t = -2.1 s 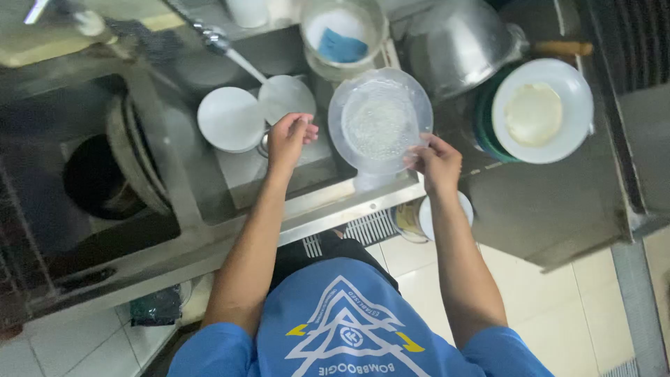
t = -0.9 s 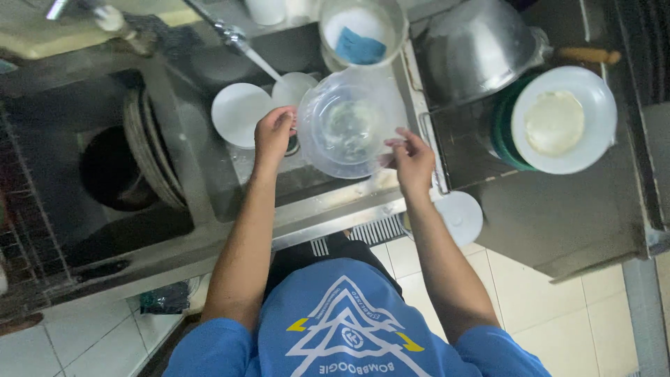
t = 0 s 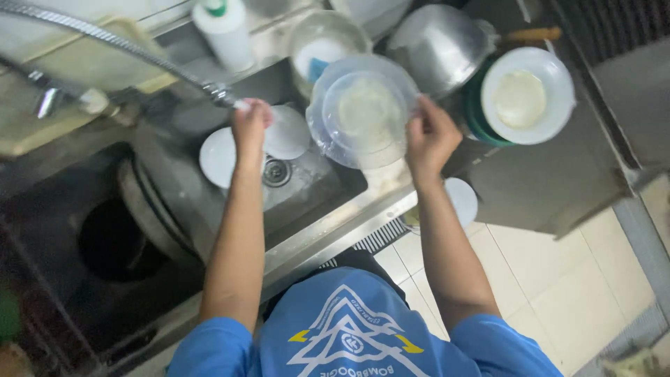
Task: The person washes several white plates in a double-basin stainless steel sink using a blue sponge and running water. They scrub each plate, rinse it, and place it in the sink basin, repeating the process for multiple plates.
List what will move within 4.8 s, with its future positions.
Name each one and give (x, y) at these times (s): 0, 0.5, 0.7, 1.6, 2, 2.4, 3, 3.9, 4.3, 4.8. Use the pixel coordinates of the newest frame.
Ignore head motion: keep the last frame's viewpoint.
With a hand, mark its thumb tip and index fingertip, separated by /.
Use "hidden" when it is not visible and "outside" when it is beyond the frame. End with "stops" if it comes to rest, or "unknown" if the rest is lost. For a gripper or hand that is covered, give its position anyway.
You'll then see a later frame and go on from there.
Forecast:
clear plastic bowl: (365, 111) (531, 103) (539, 99) stops
white plate: (222, 157) (222, 157) (222, 157) (222, 157) (222, 157) (222, 157) (222, 157) (235, 147) (239, 148) (264, 144)
chrome faucet handle: (47, 102) hidden hidden hidden (15, 99) hidden hidden (40, 82) stops
left hand: (261, 103)/(263, 106) (376, 110)/(382, 108) (380, 110)/(386, 106) (144, 148)/(105, 142) (25, 91)/outside (56, 101)/outside (213, 174)/(209, 165) (225, 184)/(222, 173) (230, 159)/(235, 161) (252, 151)/(251, 152)
right hand: (418, 115)/(419, 97) (539, 142)/(552, 137) (521, 150)/(570, 146) (267, 114)/(265, 123) (266, 121)/(265, 117) (275, 148)/(277, 143) (270, 160)/(275, 156) (264, 155)/(272, 152) (279, 153)/(282, 146) (336, 68)/(324, 51)

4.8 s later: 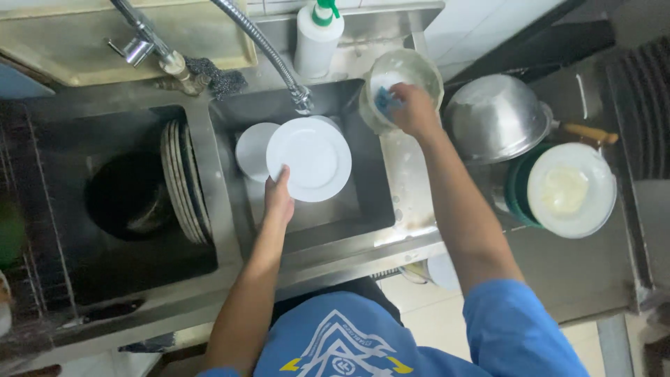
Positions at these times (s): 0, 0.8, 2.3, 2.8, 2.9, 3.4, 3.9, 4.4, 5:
blue sponge: (385, 99) (345, 140) (327, 174) (330, 167) (324, 143) (307, 141) (339, 150) (327, 192) (321, 178)
white plate: (309, 159) (341, 160) (328, 181) (310, 183) (313, 185) (301, 181) (283, 171) (293, 180) (302, 179)
left hand: (290, 160)/(287, 160) (315, 161)/(310, 160) (292, 178)/(294, 181) (270, 185)/(282, 186) (278, 182)/(289, 182) (270, 163)/(273, 172) (253, 158)/(264, 160) (260, 150)/(285, 163) (275, 170)/(292, 165)
right hand: (394, 109)/(389, 90) (353, 148)/(344, 130) (337, 185)/(331, 182) (332, 187)/(322, 172) (325, 172)/(309, 143) (295, 163)/(289, 134) (322, 156)/(337, 134) (312, 187)/(307, 177) (319, 194)/(309, 175)

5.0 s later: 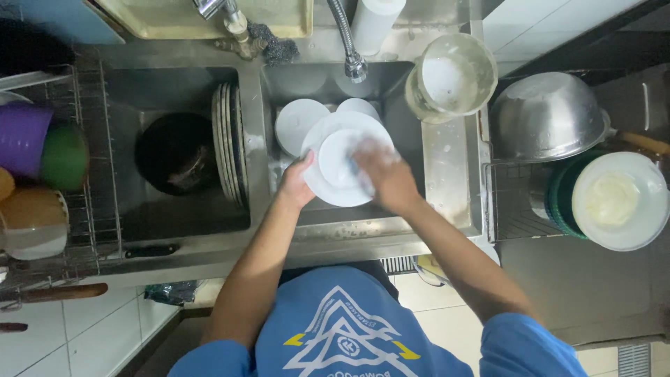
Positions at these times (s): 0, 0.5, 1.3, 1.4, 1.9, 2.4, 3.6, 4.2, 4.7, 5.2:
blue sponge: (364, 159) (332, 176) (380, 152) (383, 161) (370, 209) (358, 159) (437, 165) (457, 163) stops
white plate: (347, 158) (344, 161) (340, 159) (338, 159) (337, 177) (351, 180) (350, 140) (349, 132) (354, 130) (364, 116)
left hand: (317, 149)/(333, 146) (310, 151)/(332, 152) (308, 149)/(323, 150) (308, 145)/(321, 146) (312, 157)/(326, 149) (334, 157)/(335, 156) (333, 130)/(326, 134) (333, 133)/(328, 140) (337, 134)/(330, 132) (365, 121)/(342, 115)
right hand: (361, 175)/(353, 155) (334, 199)/(321, 182) (368, 156)/(387, 131) (356, 158)/(371, 149) (360, 213)/(352, 198) (355, 171)/(358, 149) (429, 156)/(432, 151) (452, 152)/(453, 145) stops

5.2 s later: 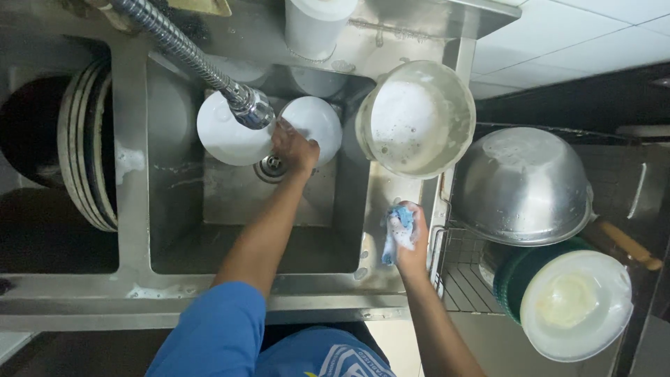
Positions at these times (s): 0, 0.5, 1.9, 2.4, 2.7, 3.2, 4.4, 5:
blue sponge: (399, 228) (393, 235) (321, 234) (319, 233) (300, 209) (233, 182) (263, 174) (261, 140)
white plate: (310, 131) (299, 136) (247, 150) stops
white plate: (233, 128) (233, 128) (238, 127) (239, 127) (232, 147) (214, 185) (207, 189) (244, 217)
left hand: (310, 138)/(284, 123) (301, 127)/(277, 114) (230, 148)/(221, 153) (234, 142)/(224, 142) (227, 155)/(222, 154) (190, 172)/(193, 168) (189, 161)/(191, 162) (234, 208)/(234, 170)
right hand: (396, 217)/(402, 207) (387, 224)/(393, 209) (318, 222)/(321, 207) (317, 219)/(317, 205) (292, 197)/(308, 182) (227, 192)/(225, 174) (247, 179)/(269, 161) (237, 176)/(249, 138)

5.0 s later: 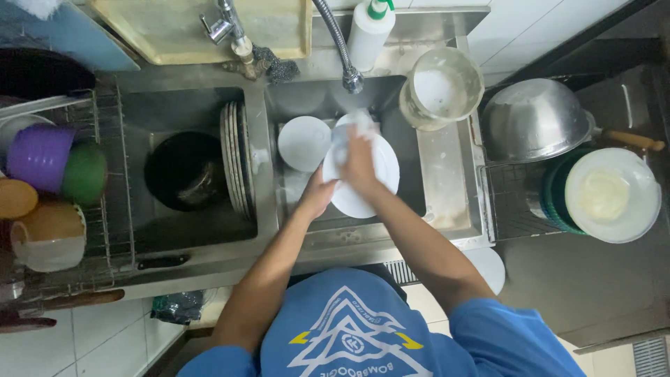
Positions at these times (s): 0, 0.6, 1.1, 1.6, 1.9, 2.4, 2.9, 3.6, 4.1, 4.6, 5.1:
blue sponge: (356, 128) (360, 151) (356, 131) (381, 155) (391, 159) (395, 190) (395, 160) (400, 129) (407, 135) (408, 172) (399, 159)
white plate: (361, 174) (338, 162) (346, 170) (339, 160) (348, 155) (370, 164) (376, 150) (386, 162) (378, 153) (376, 154) (379, 167)
left hand: (347, 177)/(341, 153) (327, 172)/(310, 150) (336, 178)/(320, 153) (327, 169)/(309, 146) (307, 153)/(307, 148) (338, 173)/(346, 171) (360, 166)/(349, 157) (371, 178)/(358, 164) (368, 171)/(348, 159) (328, 142)/(353, 157) (352, 177)/(352, 169)
right hand: (341, 160)/(348, 128) (357, 156)/(354, 147) (355, 140)/(353, 129) (356, 157)/(378, 137) (378, 159)/(384, 148) (380, 188)/(372, 192) (391, 180)/(390, 160) (392, 147)/(383, 130) (407, 151)/(413, 112) (402, 175)/(402, 165) (417, 181)/(398, 151)

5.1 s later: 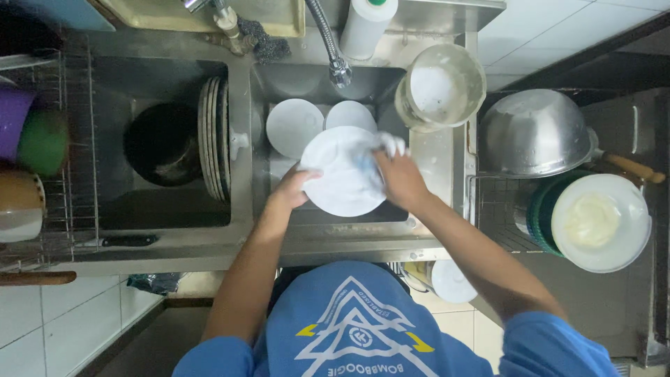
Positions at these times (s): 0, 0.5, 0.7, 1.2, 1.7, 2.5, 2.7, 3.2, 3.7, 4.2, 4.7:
blue sponge: (372, 161) (365, 155) (332, 169) (396, 171) (400, 183) (389, 193) (386, 193) (381, 187) (360, 169) (348, 171) (343, 171)
white plate: (344, 171) (338, 170) (351, 167) (340, 146) (342, 137) (348, 134) stops
left hand: (323, 174)/(327, 164) (319, 164)/(313, 157) (326, 161)/(319, 154) (325, 150)/(315, 148) (325, 145)/(315, 146) (326, 139)/(319, 140) (325, 137)/(319, 138) (310, 134)/(307, 141) (289, 169)/(282, 170) (290, 160)/(282, 162) (295, 157)/(286, 154)
right hand: (388, 186)/(371, 153) (370, 174)/(356, 141) (336, 193)/(320, 164) (388, 170)/(392, 155) (397, 186)/(398, 168) (386, 196)/(385, 181) (385, 200)/(384, 185) (378, 188)/(379, 175) (357, 170)/(360, 155) (340, 167)/(339, 158) (336, 165)/(338, 158)

